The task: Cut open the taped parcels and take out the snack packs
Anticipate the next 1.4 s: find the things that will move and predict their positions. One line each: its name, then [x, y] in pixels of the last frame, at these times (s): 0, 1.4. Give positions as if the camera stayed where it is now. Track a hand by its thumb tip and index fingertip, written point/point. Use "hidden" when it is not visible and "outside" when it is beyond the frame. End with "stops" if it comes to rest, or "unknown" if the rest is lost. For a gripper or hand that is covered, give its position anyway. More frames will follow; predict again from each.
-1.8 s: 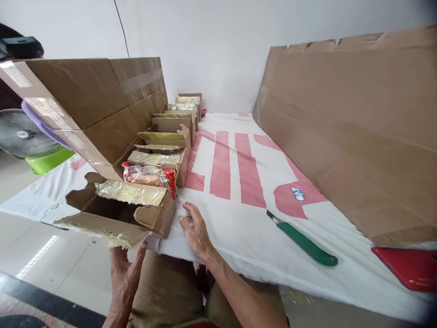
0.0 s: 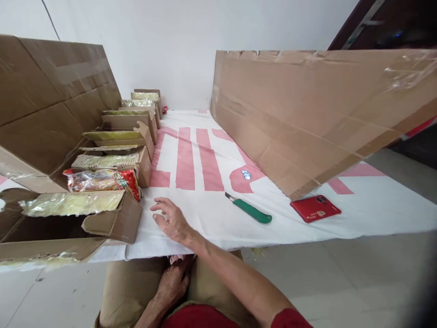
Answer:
right hand: [153, 215]/[148, 211] [211, 209]/[208, 203]

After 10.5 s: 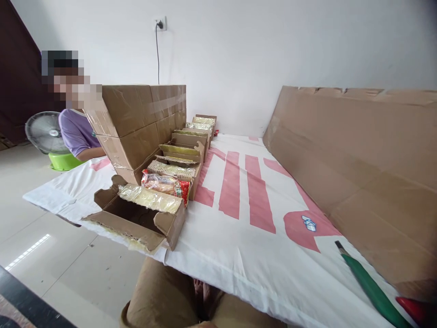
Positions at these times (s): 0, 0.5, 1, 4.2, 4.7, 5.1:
open empty cardboard box with taped flaps: [140, 215] [140, 215] [140, 215] [152, 206] [159, 192] [163, 183]
red and clear snack pack: [166, 185] [166, 185] [166, 185] [166, 185] [171, 174] [176, 166]
open cardboard box with torn flap: [174, 170] [174, 170] [174, 170] [174, 170] [178, 163] [181, 157]
open cardboard box with olive taped flap: [182, 153] [182, 153] [182, 153] [182, 153] [185, 147] [187, 143]
open brown cardboard box: [190, 139] [190, 139] [190, 139] [190, 139] [193, 135] [195, 132]

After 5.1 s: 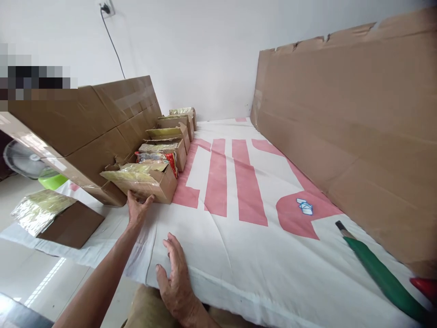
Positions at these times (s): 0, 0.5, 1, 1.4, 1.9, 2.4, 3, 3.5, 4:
open empty cardboard box with taped flaps: [131, 196] [136, 183] [136, 183] [136, 183] [136, 183] [136, 183] [138, 184] [141, 179] [144, 177]
closed parcel with yellowish tape: [58, 219] [58, 219] [93, 223] [116, 227] [205, 233] [208, 232] [207, 233] [204, 233] [204, 231]
red and clear snack pack: [151, 168] [154, 158] [154, 158] [154, 158] [154, 158] [154, 158] [154, 158] [156, 156] [157, 154]
open cardboard box with torn flap: [157, 157] [160, 149] [160, 149] [160, 149] [160, 149] [160, 149] [160, 149] [162, 148] [163, 146]
open cardboard box with olive taped flap: [163, 140] [165, 135] [165, 135] [165, 135] [165, 135] [165, 135] [165, 135] [166, 135] [168, 133]
right hand: [164, 270]/[163, 242] [161, 258]/[157, 247] [158, 256]/[158, 248] [151, 253]/[160, 230] [241, 258]/[239, 233] [241, 263]/[239, 237] [234, 265]/[237, 243] stops

